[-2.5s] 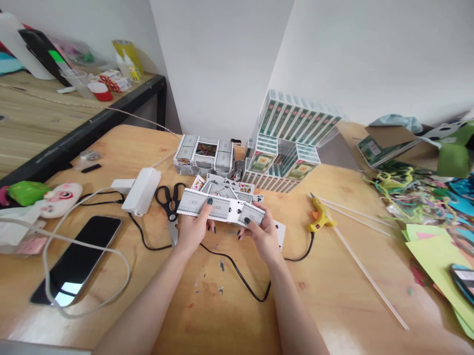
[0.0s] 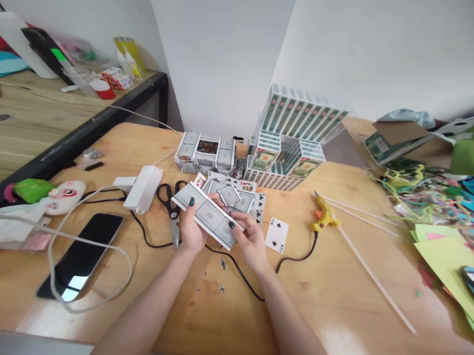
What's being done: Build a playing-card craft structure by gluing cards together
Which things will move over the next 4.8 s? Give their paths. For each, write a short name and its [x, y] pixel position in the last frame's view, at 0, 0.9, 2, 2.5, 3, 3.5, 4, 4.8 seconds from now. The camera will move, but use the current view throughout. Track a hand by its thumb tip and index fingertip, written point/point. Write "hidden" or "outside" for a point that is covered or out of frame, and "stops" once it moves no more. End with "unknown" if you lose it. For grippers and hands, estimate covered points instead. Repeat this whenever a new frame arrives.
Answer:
long strip of joined playing cards: [205, 214] [214, 218] [218, 217] [220, 217] [220, 216] [215, 224] [218, 217] [216, 208]
folded gray-backed card sleeve: [226, 233] [224, 240] [226, 242] [226, 241] [227, 239] [227, 246] [229, 240] [230, 229]
left hand: [195, 201]/[217, 200] [219, 206]/[225, 202] [232, 218]/[238, 223] [237, 225]/[242, 215] [218, 203]/[227, 194] [213, 199]/[219, 195] [230, 213]/[232, 201] [227, 212]/[231, 208]
right hand: [234, 224]/[233, 217] [225, 232]/[223, 235] [220, 240]/[219, 234] [219, 239]/[216, 232] [223, 235]/[219, 241] [225, 232]/[223, 242] [227, 227]/[223, 235] [252, 216]/[245, 221]

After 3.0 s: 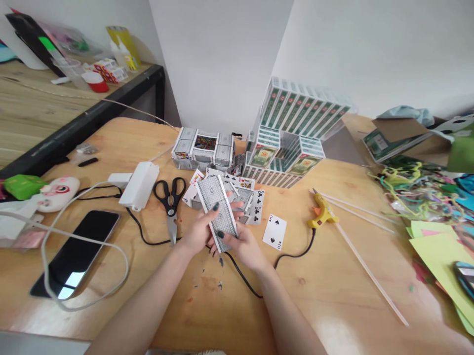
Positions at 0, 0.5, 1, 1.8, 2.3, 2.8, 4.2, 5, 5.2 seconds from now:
long strip of joined playing cards: [217, 213] [212, 221] [216, 215] [213, 205] [208, 208] [203, 207] [225, 168] [232, 169] [235, 168]
folded gray-backed card sleeve: [224, 237] [224, 243] [227, 238] [228, 226] [214, 230] [212, 227] hidden hidden hidden
two of spades playing card: [275, 232] [275, 232] [275, 232] [275, 232] [273, 234] [283, 212] [251, 176] [258, 174] [265, 172]
left hand: [215, 201]/[225, 191] [210, 196]/[216, 192] [228, 210]/[230, 198] [225, 209]/[229, 205] [216, 204]/[216, 195] [201, 200]/[197, 180] [209, 205]/[215, 204] stops
right hand: [220, 233]/[216, 239] [222, 229]/[221, 239] [225, 225]/[221, 233] [250, 213]/[243, 218] [270, 231]/[276, 215] [287, 205]/[287, 212] [254, 178]/[255, 180] [262, 175]/[258, 175] [266, 175]/[262, 174]

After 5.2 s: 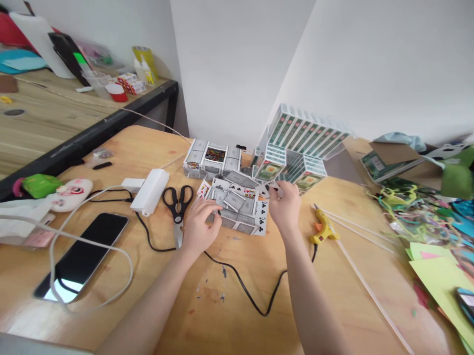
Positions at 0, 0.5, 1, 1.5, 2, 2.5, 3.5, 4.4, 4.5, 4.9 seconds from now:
two of spades playing card: [273, 186] [237, 210] [216, 197] [219, 201] [230, 208] [221, 204] [226, 207] [228, 212] [228, 212] [231, 220]
folded gray-backed card sleeve: [233, 201] [236, 200] [237, 199] [242, 201] [251, 201] [246, 205] [248, 206] [246, 206] [247, 206] [249, 215]
left hand: [218, 214]/[223, 211] [224, 215]/[222, 217] [207, 204]/[206, 198] [209, 204]/[206, 201] [220, 210]/[217, 208] [210, 205]/[208, 202] [216, 206]/[215, 204] [218, 211]/[220, 209] [219, 212]/[221, 210] [222, 217]/[226, 218]
right hand: [272, 189]/[268, 188] [243, 196]/[243, 208] [237, 205]/[239, 192] [249, 201]/[244, 198] [260, 207]/[261, 205] [241, 217]/[245, 212] [254, 207]/[253, 198] [253, 205]/[253, 197] [252, 206]/[253, 196] [250, 211]/[248, 200]

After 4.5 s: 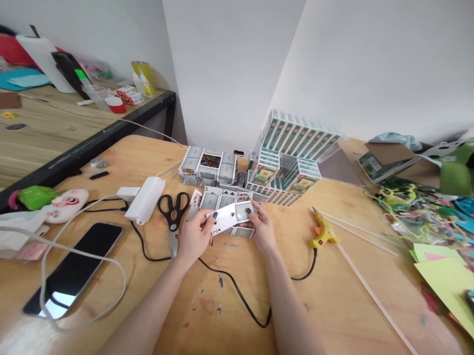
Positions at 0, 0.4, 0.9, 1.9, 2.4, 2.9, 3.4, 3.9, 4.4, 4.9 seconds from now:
two of spades playing card: [224, 218] [226, 226] [223, 230] [225, 227] [225, 227] [225, 227] [222, 224] stops
folded gray-backed card sleeve: [244, 211] [246, 221] [244, 226] [245, 225] [244, 226] [243, 224] [242, 222] stops
left hand: [215, 219]/[217, 216] [218, 224]/[222, 224] [216, 225]/[216, 229] [217, 222]/[220, 221] unknown
right hand: [248, 211]/[250, 201] [246, 216]/[244, 205] [240, 227]/[236, 217] [241, 225]/[236, 216] [240, 224]/[235, 217] [240, 223]/[235, 216] [237, 226]/[234, 213] [237, 225]/[235, 213] stops

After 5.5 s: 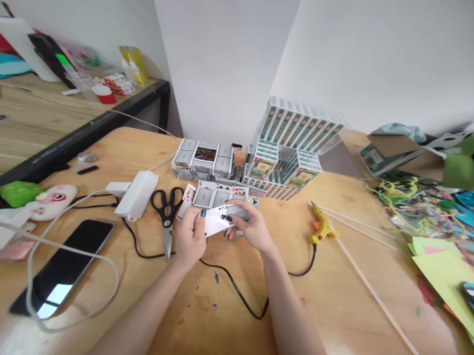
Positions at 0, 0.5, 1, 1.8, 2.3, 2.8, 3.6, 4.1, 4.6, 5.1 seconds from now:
folded gray-backed card sleeve: [237, 214] [238, 215] [239, 215] [236, 218] [235, 220] [234, 221] [228, 222] stops
left hand: [202, 215]/[204, 219] [205, 214]/[206, 220] [211, 215]/[209, 217] [216, 217]/[219, 212] [217, 220]/[219, 216] [218, 219]/[218, 220] [218, 221]/[217, 223] [215, 215]/[214, 232] stops
right hand: [229, 215]/[228, 204] [231, 219]/[231, 207] [232, 216]/[230, 207] [232, 216]/[237, 210] [231, 215]/[235, 212] [230, 216]/[232, 212] [224, 221]/[227, 214] [232, 212]/[233, 210] stops

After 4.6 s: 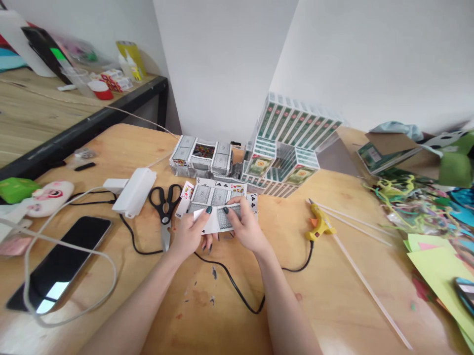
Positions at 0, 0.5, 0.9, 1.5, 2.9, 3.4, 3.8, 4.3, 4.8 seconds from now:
two of spades playing card: [210, 221] [210, 221] [210, 214] [200, 204] [207, 219] [207, 219] [208, 219] [208, 219] [200, 207]
folded gray-backed card sleeve: [228, 217] [226, 218] [232, 213] [221, 216] [225, 219] [225, 221] [225, 221] [225, 221] [253, 209]
left hand: [213, 212]/[213, 229] [215, 213]/[215, 229] [204, 207]/[214, 223] [211, 214]/[213, 223] [208, 210]/[209, 217] [210, 211]/[211, 217] [210, 212]/[212, 217] [210, 211]/[211, 217] [192, 202]/[193, 210]
right hand: [227, 211]/[228, 207] [226, 211]/[227, 208] [232, 213]/[233, 205] [230, 224]/[222, 224] [224, 209]/[221, 211] [224, 210]/[220, 212] [224, 211]/[220, 213] [224, 210]/[220, 211] [256, 198]/[251, 198]

